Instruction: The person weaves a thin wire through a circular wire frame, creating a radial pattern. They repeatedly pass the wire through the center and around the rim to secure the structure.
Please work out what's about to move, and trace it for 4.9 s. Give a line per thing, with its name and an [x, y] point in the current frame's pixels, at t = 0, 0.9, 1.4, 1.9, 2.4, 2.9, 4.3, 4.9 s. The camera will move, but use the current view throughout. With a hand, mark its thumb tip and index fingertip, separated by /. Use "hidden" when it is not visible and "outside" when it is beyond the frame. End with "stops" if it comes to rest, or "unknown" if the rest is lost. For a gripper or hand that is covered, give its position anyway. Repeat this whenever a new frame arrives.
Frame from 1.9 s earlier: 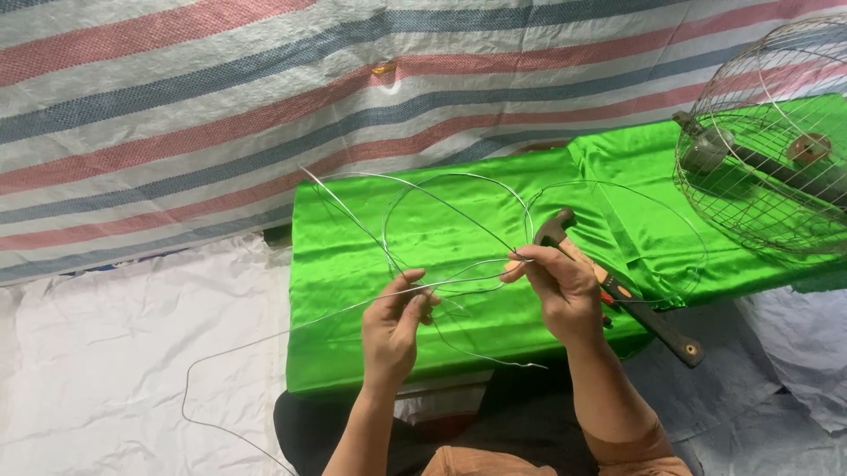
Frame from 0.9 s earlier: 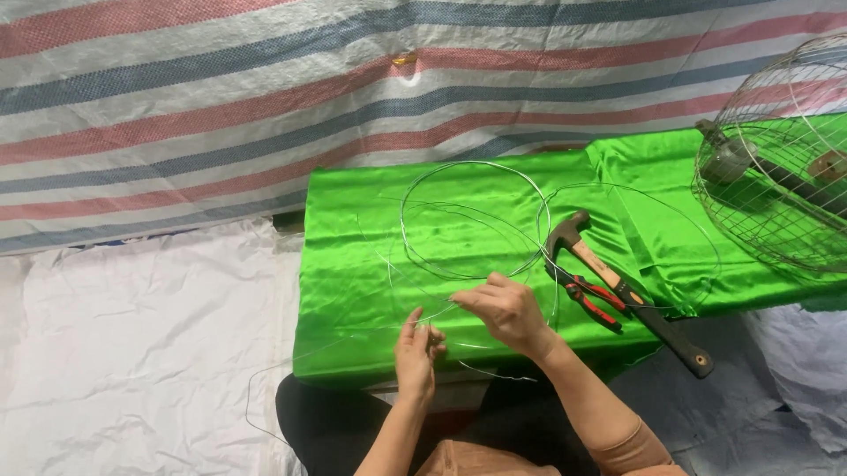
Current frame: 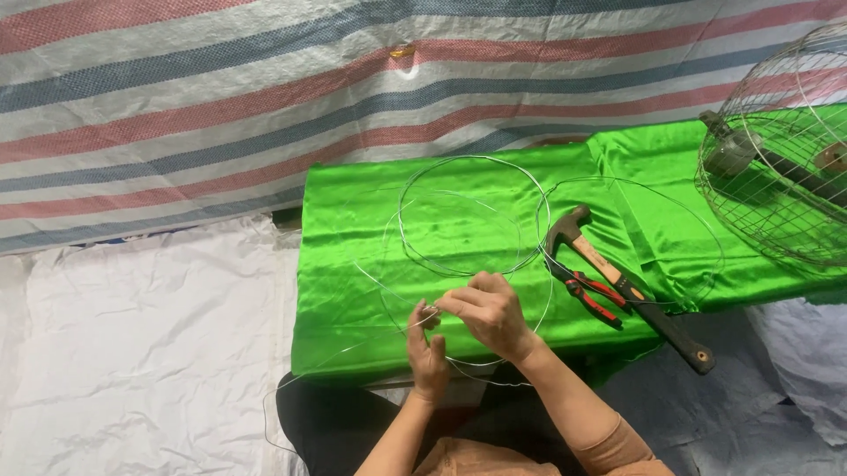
long thin wire: [443, 291] [438, 269] [436, 235] [417, 231] [424, 232] [421, 228] [421, 239] [422, 240]
left hand: [441, 335]/[426, 301] [417, 291]/[429, 282] [420, 291]/[430, 288] [401, 280]/[412, 278] [389, 270]/[400, 270] [384, 273]/[393, 271] [364, 281]/[374, 276] [364, 286]/[371, 281]
right hand: [448, 301]/[438, 303] [518, 323]/[510, 309] [484, 277]/[468, 284] [441, 362]/[434, 359] [453, 344]/[437, 352] [428, 326]/[411, 308] [435, 339]/[417, 313] [433, 326]/[444, 339]

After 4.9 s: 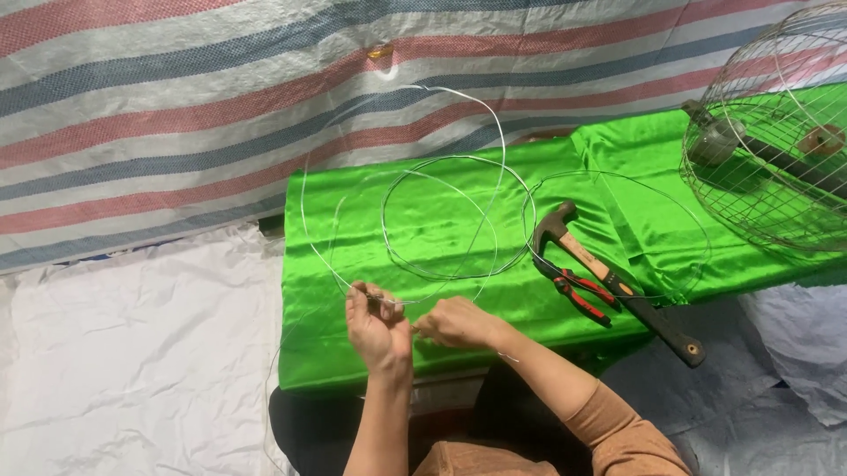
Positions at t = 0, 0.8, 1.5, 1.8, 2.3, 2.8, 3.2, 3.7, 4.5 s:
long thin wire: [408, 241] [410, 260] [411, 258] [422, 262] [430, 261] [433, 257] [430, 257] [437, 259] [425, 247]
left hand: [350, 289]/[357, 283] [368, 287]/[371, 271] [409, 302]/[392, 271] [416, 324]/[426, 309] [432, 320]/[431, 323] [443, 317]/[441, 319] [450, 315]/[450, 317] [453, 316]/[450, 317] [441, 293]/[441, 292]
right hand: [423, 326]/[435, 338] [425, 333]/[407, 325] [426, 327]/[418, 326] [439, 315]/[427, 323] [467, 347]/[470, 335] [486, 352]/[486, 350] [466, 375]/[467, 376] [484, 301]/[475, 304] [476, 305]/[475, 301]

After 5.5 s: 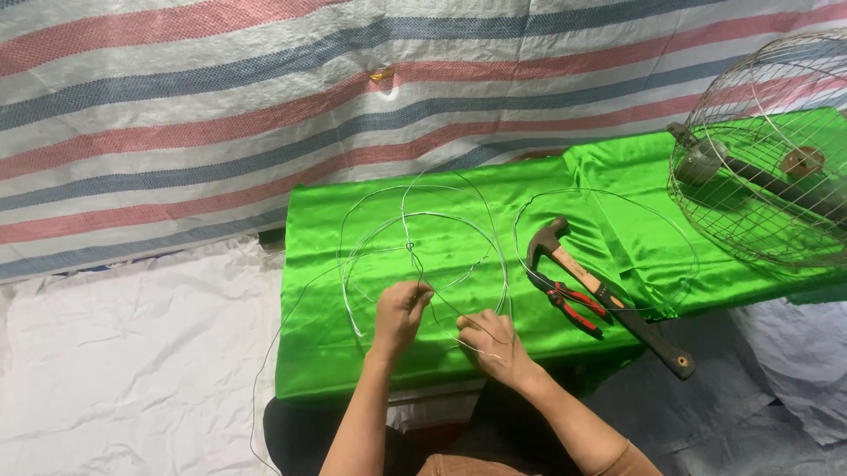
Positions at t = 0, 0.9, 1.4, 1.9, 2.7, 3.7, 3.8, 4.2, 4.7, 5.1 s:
long thin wire: [414, 249] [422, 250] [417, 247] [419, 244] [425, 241] [431, 241] [431, 241] [419, 242] stops
circular silver wire frame: [425, 280] [426, 278] [426, 278] [426, 278] [426, 278] [426, 278] [426, 278] [426, 278] [424, 274] [431, 296]
left hand: [430, 290]/[433, 292] [431, 289]/[431, 290] [433, 292]/[434, 292] [437, 294]/[437, 299] [438, 289]/[445, 293] [441, 289]/[440, 286] [441, 289]/[439, 291] [435, 299]/[426, 273] [449, 349]/[448, 338] [446, 366]/[444, 366]
right hand: [455, 339]/[463, 345] [470, 345]/[441, 343] [433, 338]/[429, 342] [439, 323]/[427, 320] [447, 326]/[432, 326] [440, 347]/[425, 342] [440, 349]/[425, 342] [440, 362]/[431, 366] [455, 353]/[446, 353] [448, 326]/[440, 325]

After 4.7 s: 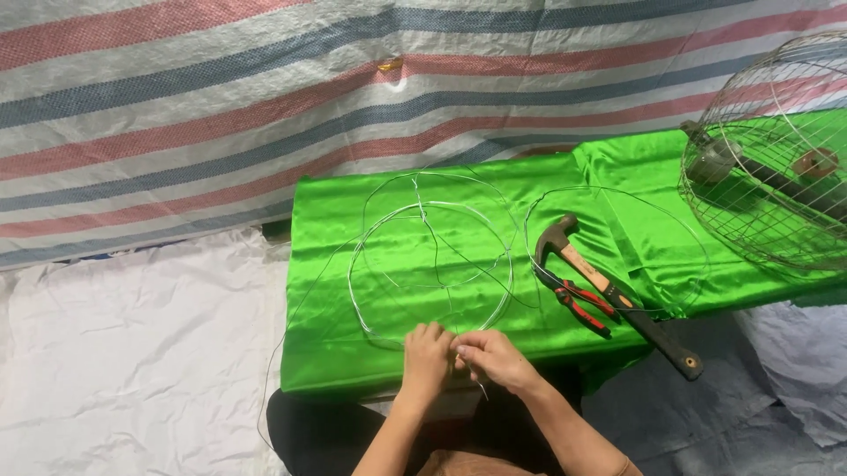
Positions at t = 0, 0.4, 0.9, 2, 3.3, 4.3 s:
circular silver wire frame: [431, 274] [438, 296] [445, 288] [449, 276] [444, 284] [443, 286]
left hand: [454, 349]/[453, 337] [451, 366]/[449, 365] [448, 364]/[445, 347] [459, 346]/[459, 347] [462, 361]/[461, 355] [464, 355]/[458, 350]
right hand: [461, 353]/[451, 353] [453, 326]/[445, 324] [446, 336]/[444, 337] [460, 334]/[456, 333] [473, 385]/[472, 383] [470, 352]/[475, 353]

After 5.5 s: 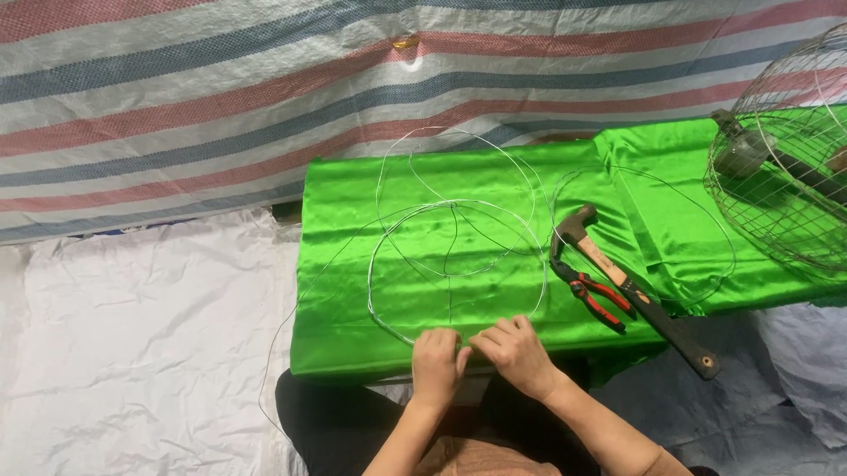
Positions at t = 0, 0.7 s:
left hand: [467, 350]/[457, 343] [463, 361]/[456, 313]

